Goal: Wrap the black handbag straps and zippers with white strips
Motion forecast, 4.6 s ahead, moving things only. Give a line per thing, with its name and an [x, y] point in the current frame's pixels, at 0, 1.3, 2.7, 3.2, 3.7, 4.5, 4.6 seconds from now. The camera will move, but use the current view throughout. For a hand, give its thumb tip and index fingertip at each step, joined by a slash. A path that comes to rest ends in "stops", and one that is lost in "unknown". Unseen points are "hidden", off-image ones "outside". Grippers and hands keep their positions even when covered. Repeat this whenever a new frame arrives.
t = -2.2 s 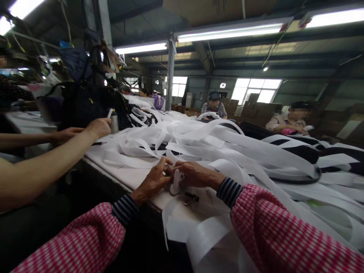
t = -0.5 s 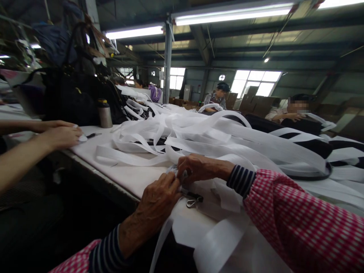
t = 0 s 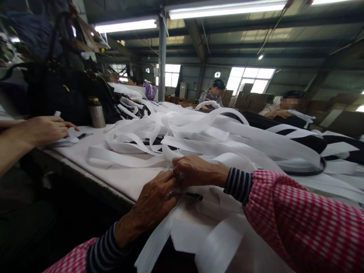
coiled white-wrapped strap with metal clasps: [176, 182] [175, 182] [175, 180] [176, 178] [173, 180] [182, 183] [183, 177]
left hand: [176, 192]/[181, 191] [176, 191]/[178, 187] [173, 188]/[176, 181] [174, 188]/[179, 176] [174, 191]/[173, 183] [181, 184]/[185, 175] [180, 184]/[183, 180]

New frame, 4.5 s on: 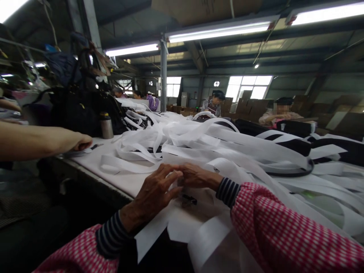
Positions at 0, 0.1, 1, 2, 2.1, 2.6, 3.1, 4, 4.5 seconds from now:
left hand: [179, 186]/[182, 178] [178, 186]/[180, 182] [176, 176]/[175, 176] [174, 177]/[175, 176] [175, 176]/[177, 177] [174, 179]/[176, 183] [175, 179]/[172, 184] [176, 174]/[176, 179] [174, 194]/[178, 184]

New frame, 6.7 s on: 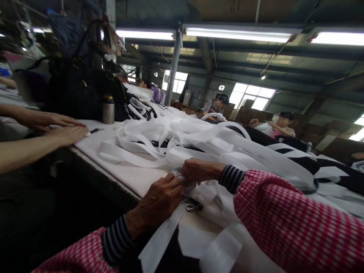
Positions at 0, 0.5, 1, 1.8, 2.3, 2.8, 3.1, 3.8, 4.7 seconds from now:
coiled white-wrapped strap with metal clasps: [182, 180] [179, 182] [182, 181] [183, 182] [183, 181] [186, 182] [190, 183] [188, 183] [199, 180]
left hand: [181, 194]/[182, 198] [182, 192]/[184, 198] [182, 194]/[185, 197] [182, 193]/[186, 193] [183, 193]/[187, 194] [185, 191]/[187, 182] [190, 185]/[196, 181] [187, 175]/[183, 168] [207, 177]/[196, 163]
right hand: [188, 184]/[191, 184] [181, 186]/[182, 186] unknown

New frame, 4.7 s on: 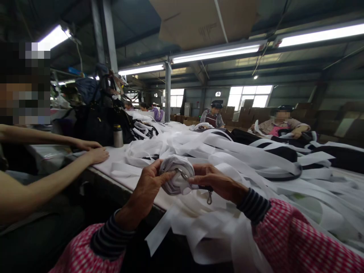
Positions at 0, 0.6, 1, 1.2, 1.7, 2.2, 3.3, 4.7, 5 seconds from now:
coiled white-wrapped strap with metal clasps: [177, 175] [256, 223] [336, 268] [329, 261] [285, 234] [264, 222] [263, 226] [284, 244] [291, 237]
left hand: [179, 171]/[176, 165] [290, 245]/[243, 204] outside/[305, 241] outside/[305, 236] [306, 242]/[268, 213] [280, 230]/[257, 213] [256, 221]/[255, 216] [318, 268]/[283, 223] [315, 262]/[274, 210]

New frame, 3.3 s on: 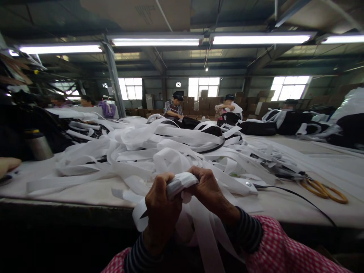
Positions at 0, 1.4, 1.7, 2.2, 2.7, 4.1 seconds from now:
coiled white-wrapped strap with metal clasps: [181, 185] [180, 190] [183, 184] [172, 206] [166, 204] [220, 242]
left hand: [177, 184]/[174, 180] [186, 195]/[183, 178] [181, 192]/[177, 171] [169, 195]/[171, 185] [169, 207]/[161, 197] [220, 221]/[205, 215]
right hand: [182, 185]/[184, 184] [194, 200]/[184, 193] [195, 195]/[192, 189] [193, 196]/[181, 193] [186, 207]/[191, 193] [226, 241]/[217, 216]

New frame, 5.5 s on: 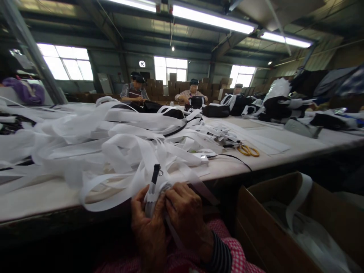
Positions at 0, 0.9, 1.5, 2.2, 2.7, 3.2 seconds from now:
coiled white-wrapped strap with metal clasps: [159, 199] [191, 194] [188, 195] [182, 197] [183, 197] [189, 200]
left hand: [164, 191]/[150, 188] [195, 189]/[185, 183] [191, 191]/[184, 186] [183, 190]/[177, 186] [177, 181]/[176, 177] [194, 197]/[184, 176]
right hand: [167, 197]/[166, 203] [200, 192]/[193, 196] [195, 195]/[192, 201] [189, 197]/[188, 205] [197, 183]/[193, 175] [195, 193]/[185, 185]

